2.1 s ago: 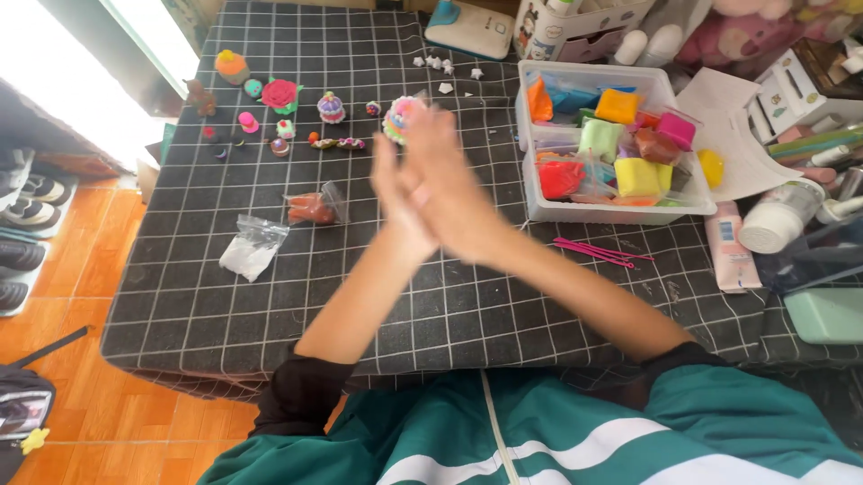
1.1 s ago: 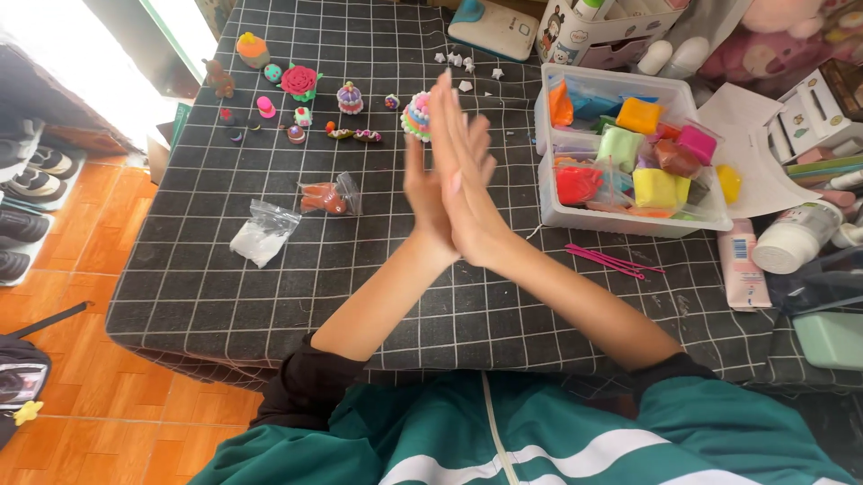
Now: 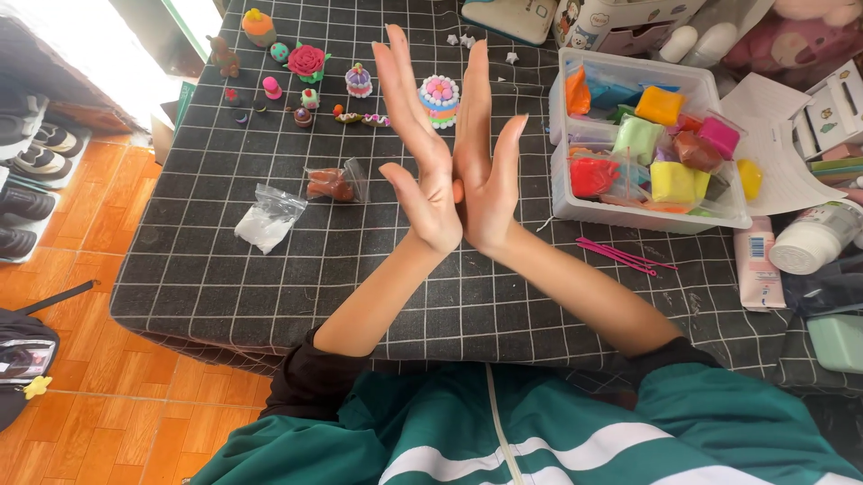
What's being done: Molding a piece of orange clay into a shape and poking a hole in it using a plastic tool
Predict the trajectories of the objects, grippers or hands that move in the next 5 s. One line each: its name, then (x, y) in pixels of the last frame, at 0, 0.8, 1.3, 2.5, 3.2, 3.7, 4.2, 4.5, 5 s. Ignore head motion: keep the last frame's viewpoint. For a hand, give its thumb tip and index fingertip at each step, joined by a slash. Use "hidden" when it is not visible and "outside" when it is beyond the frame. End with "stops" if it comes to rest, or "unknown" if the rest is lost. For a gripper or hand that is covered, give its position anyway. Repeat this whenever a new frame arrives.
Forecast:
small piece of orange clay: (457, 190) (485, 186) (460, 171) (545, 176) (551, 179) (557, 182) (560, 186) (560, 187) (557, 169)
left hand: (389, 172)/(382, 50) (444, 136)/(438, 74) (449, 105)/(463, 77) (547, 167)/(555, 171) (552, 176)/(557, 165) (558, 180)/(558, 180) (564, 183)/(566, 187) (565, 186)/(564, 188) (554, 168)/(573, 174)
right hand: (518, 116)/(483, 48) (546, 105)/(503, 66) (511, 173)/(503, 130) (522, 177)/(533, 146) (532, 172)/(535, 151) (536, 171)/(534, 155) (546, 172)/(540, 159) (545, 174)/(541, 160) (554, 186)/(572, 144)

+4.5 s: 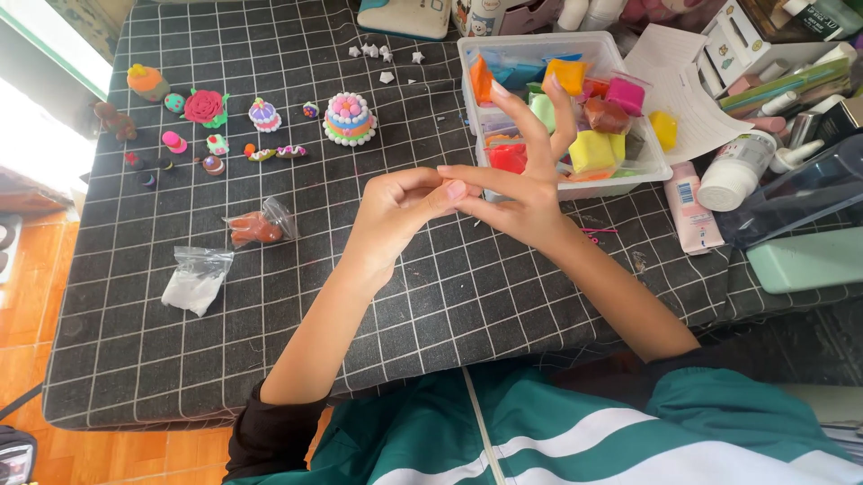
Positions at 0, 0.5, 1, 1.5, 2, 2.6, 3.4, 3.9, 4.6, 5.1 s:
small piece of orange clay: (464, 190) (452, 175) hidden hidden hidden hidden (432, 243) (431, 256) (430, 284) (439, 264)
left hand: (464, 190)/(470, 189) (446, 175)/(472, 175) (498, 236)/(499, 186) (367, 218)/(425, 179) (365, 214)/(426, 194) (352, 230)/(375, 181) (322, 211)/(348, 140) (335, 210)/(352, 144) (363, 260)/(349, 189) (388, 263)/(380, 199)
right hand: (446, 181)/(439, 167) (456, 191)/(463, 146) (534, 133)/(484, 91) (445, 311)/(397, 195) (417, 309)/(375, 190) (393, 318)/(345, 202) (501, 151)/(442, 112) (492, 190)/(433, 130) (412, 234)/(422, 142) (432, 259)/(430, 149)

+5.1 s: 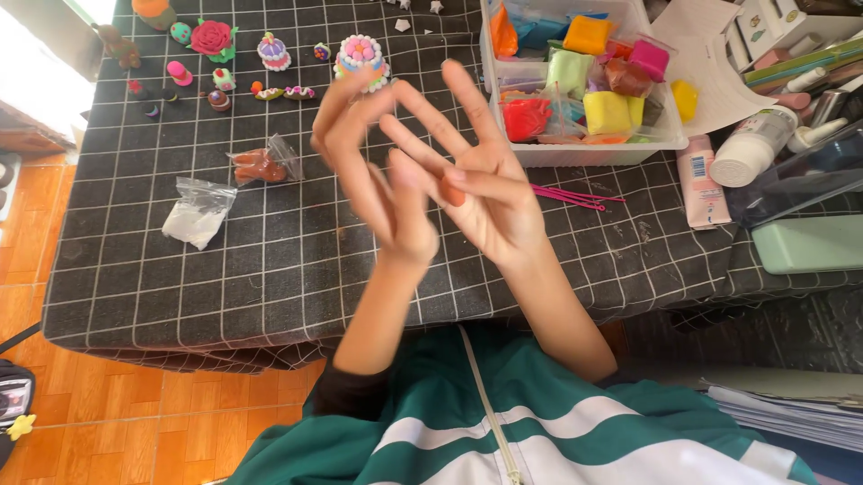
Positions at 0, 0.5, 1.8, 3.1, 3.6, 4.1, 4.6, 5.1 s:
small piece of orange clay: (452, 191) (491, 191) (480, 218) (503, 131) (469, 127) (463, 121) (462, 126) (460, 134)
left hand: (405, 165)/(400, 102) (506, 190)/(484, 162) (469, 241)/(502, 197) (517, 136)/(513, 114) (481, 126)/(474, 98) (472, 128)/(470, 98) (465, 123)/(468, 103) (469, 128)/(472, 109)
right hand: (446, 181)/(451, 72) (497, 170)/(518, 37) (567, 220)/(511, 184) (511, 126)/(477, 140) (486, 119)/(454, 136) (477, 118)/(446, 132) (479, 121)/(451, 139) (476, 125)/(442, 143)

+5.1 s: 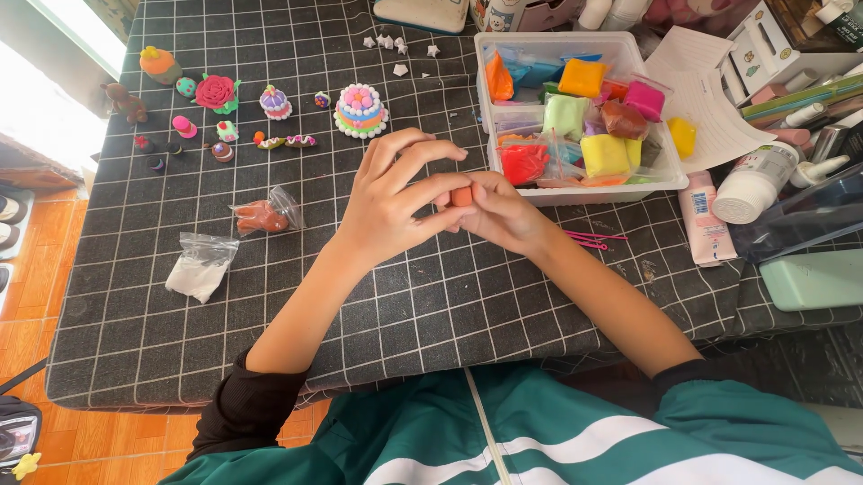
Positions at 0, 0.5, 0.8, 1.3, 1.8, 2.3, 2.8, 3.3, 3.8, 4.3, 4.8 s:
small piece of orange clay: (461, 197) (462, 198) (459, 196) (465, 199) (465, 198) (462, 194) (467, 202) (478, 192) (479, 201) (491, 211) (477, 191)
pink plastic sculpting tool: (584, 236) (584, 236) (584, 236) (584, 236) (584, 236) (584, 236) (584, 236) (584, 236) (586, 241) (651, 214) (593, 218)
left hand: (469, 195)/(472, 180) (470, 198)/(469, 183) (467, 193)/(469, 181) (468, 196)/(472, 183) (469, 198)/(473, 183) (470, 196)/(471, 181) (473, 202)/(476, 188) (490, 211)/(494, 182) (491, 216)/(488, 194) (489, 211)/(497, 194) (486, 205)/(491, 175)
right hand: (477, 185)/(443, 201) (473, 185)/(450, 204) (476, 179)/(454, 202) (476, 187)/(448, 204) (481, 187)/(448, 202) (483, 187)/(448, 200) (480, 194)/(450, 200) (625, 223)/(607, 219) (578, 241)/(577, 236) (681, 202)/(664, 197) (597, 221)/(603, 213)

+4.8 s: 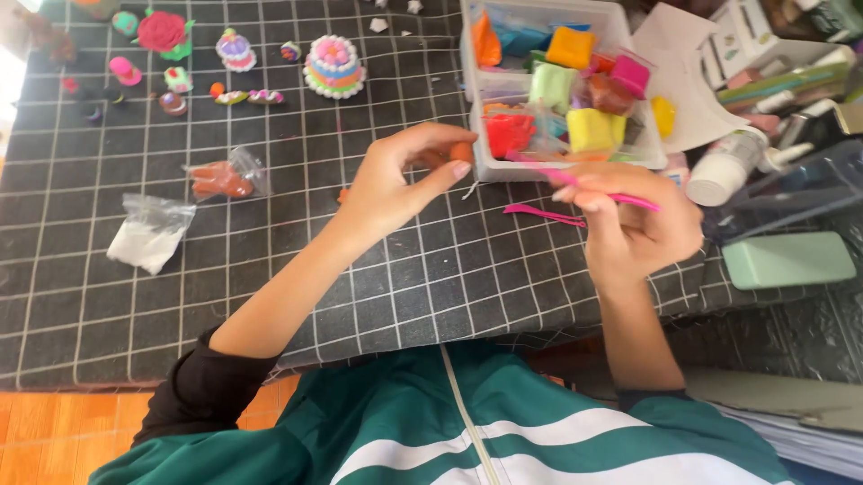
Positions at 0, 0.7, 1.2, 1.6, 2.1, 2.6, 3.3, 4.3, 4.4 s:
small piece of orange clay: (461, 152) (443, 151) (444, 158) stops
pink plastic sculpting tool: (584, 183) (538, 92) (518, 112) (516, 118) (496, 130) (492, 132) (597, 132) (531, 128) (530, 128)
left hand: (471, 168)/(477, 136) (459, 171)/(452, 140) (462, 179)/(456, 145) (461, 181)/(457, 145) stops
right hand: (587, 187)/(592, 180) (564, 74)/(553, 76) (537, 101)/(532, 102) (532, 107)/(528, 107) (502, 123)/(507, 120) (489, 129)/(495, 126) (659, 132)/(690, 106) (554, 122)/(549, 115) (552, 123)/(551, 114)

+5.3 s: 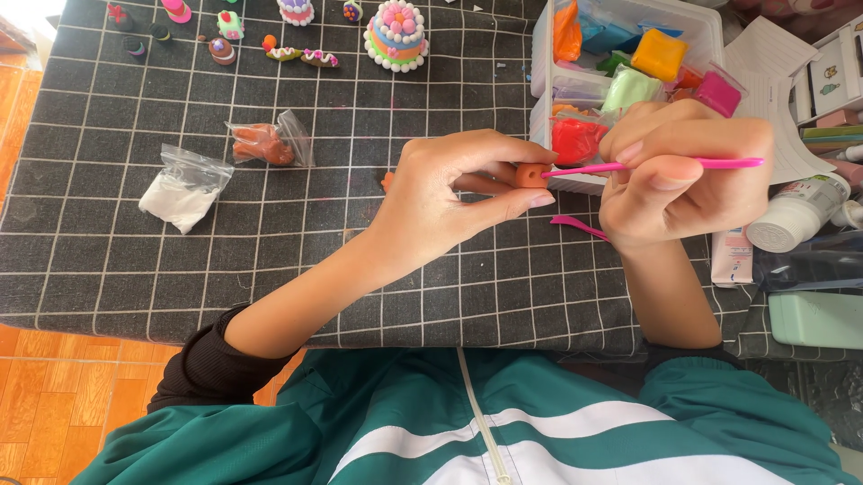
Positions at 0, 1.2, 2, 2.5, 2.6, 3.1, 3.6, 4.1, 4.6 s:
small piece of orange clay: (531, 175) (519, 158) (524, 161) (530, 174) (518, 177) (479, 177) (459, 185) (465, 190) (465, 190)
pink plastic sculpting tool: (651, 166) (767, 164) (658, 253) (627, 230) (624, 230) (627, 231) (631, 233) stops
small bag of red clay: (577, 140) (577, 140) (577, 140) (577, 140) (577, 140) (577, 140) (577, 140) (577, 140) (495, 122)
left hand: (546, 202)/(550, 163) (531, 180)/(538, 144) (528, 183)/(538, 147) (523, 195)/(538, 166) (509, 190)/(526, 172) (468, 189)/(473, 179) (452, 199)/(457, 171) (495, 143)/(497, 102) (509, 177)/(526, 80)
right hand: (680, 163)/(662, 145) outside/(776, 168) (634, 238)/(647, 253) (630, 226)/(637, 209) (622, 230)/(628, 213) (621, 221)/(617, 220) (622, 212)/(618, 212) (610, 133)/(619, 123) (514, 113)/(540, 135)

